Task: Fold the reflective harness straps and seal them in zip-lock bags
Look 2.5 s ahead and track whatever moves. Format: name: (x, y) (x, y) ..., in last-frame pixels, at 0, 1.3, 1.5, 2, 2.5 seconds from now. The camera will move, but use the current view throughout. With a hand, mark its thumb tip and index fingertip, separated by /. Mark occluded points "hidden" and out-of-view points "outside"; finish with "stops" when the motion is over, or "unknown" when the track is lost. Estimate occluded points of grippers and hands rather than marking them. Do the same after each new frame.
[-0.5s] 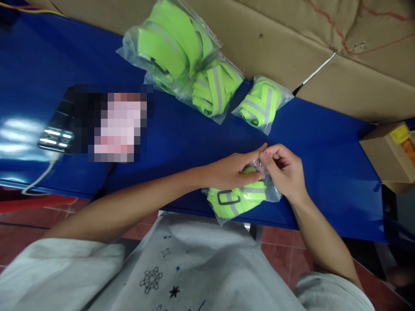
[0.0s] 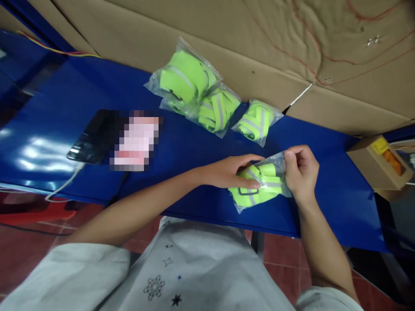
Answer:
bagged neon green harness with black buckle: (261, 183) (291, 139) (294, 134) (305, 136) (305, 136)
bagged neon green harness with crossed gray stripes: (257, 122) (257, 122) (261, 120) (261, 141) (251, 140)
left hand: (261, 188)/(267, 162) (254, 149)/(263, 126) (259, 141)/(270, 120) (246, 115)/(246, 113) (275, 163)/(263, 158)

